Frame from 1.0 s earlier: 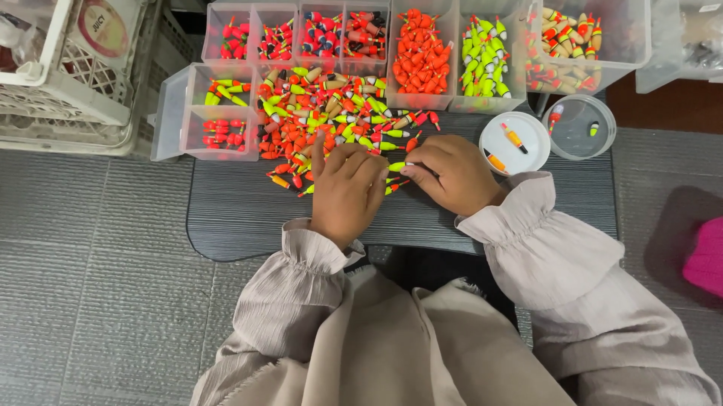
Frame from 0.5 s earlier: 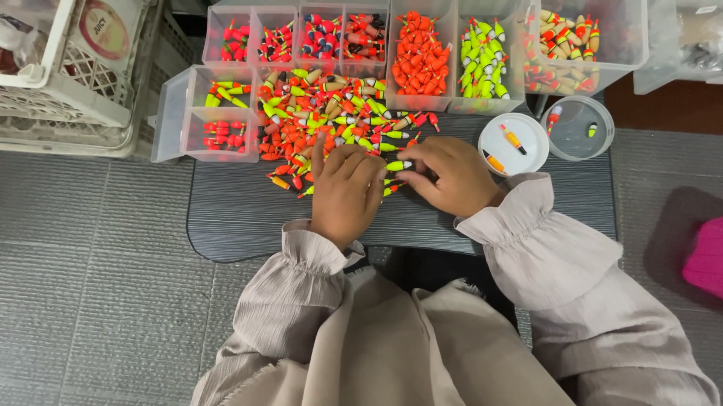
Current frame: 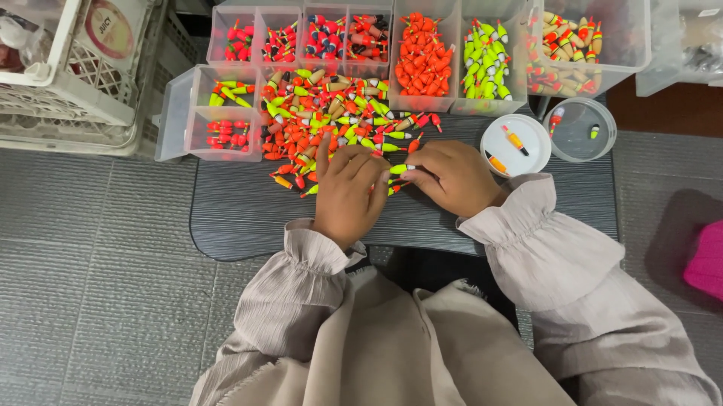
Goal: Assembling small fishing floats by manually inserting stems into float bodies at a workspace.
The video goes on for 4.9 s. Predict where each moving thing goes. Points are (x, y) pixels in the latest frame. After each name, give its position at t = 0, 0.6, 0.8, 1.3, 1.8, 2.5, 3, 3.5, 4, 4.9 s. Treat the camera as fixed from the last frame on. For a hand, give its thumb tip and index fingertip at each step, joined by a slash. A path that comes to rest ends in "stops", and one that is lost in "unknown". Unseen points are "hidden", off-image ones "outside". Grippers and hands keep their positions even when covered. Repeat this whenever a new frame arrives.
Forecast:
yellow-green float with white end: (400, 169) (401, 169) (402, 170) (400, 168) (413, 138) hidden hidden hidden hidden hidden
orange float: (415, 144) (415, 144) (415, 144) (415, 144) (412, 146) (408, 148) (394, 169) stops
left hand: (388, 170)/(387, 168) (386, 169)/(387, 167) (389, 172)/(389, 167) (386, 168)/(386, 165) (388, 169)/(381, 143) (381, 165)/(381, 149) (394, 174)/(388, 169) (394, 172)/(391, 158) (396, 174)/(387, 159) (392, 171)/(390, 153)
right hand: (403, 173)/(404, 160) (399, 179)/(402, 164) (402, 174)/(408, 170) (402, 173)/(399, 161) (421, 148)/(424, 139) (421, 148)/(422, 140) (403, 165)/(402, 157) (404, 172)/(402, 166) (403, 172)/(399, 167) (403, 166)/(398, 161)

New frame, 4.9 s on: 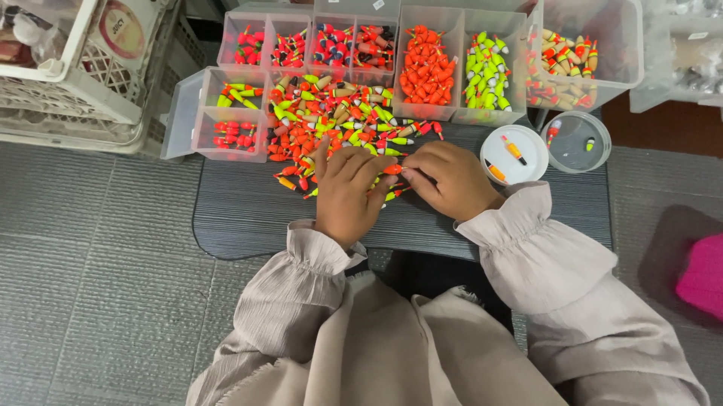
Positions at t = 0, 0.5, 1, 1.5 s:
orange float: (393, 169) (390, 138) (427, 106) hidden
left hand: (395, 175)/(393, 157) (393, 136)/(396, 126) (364, 121)/(364, 110) (375, 132)/(374, 128)
right hand: (405, 170)/(401, 166) (402, 141)/(400, 138) (423, 116)/(426, 101) (390, 173)/(392, 162)

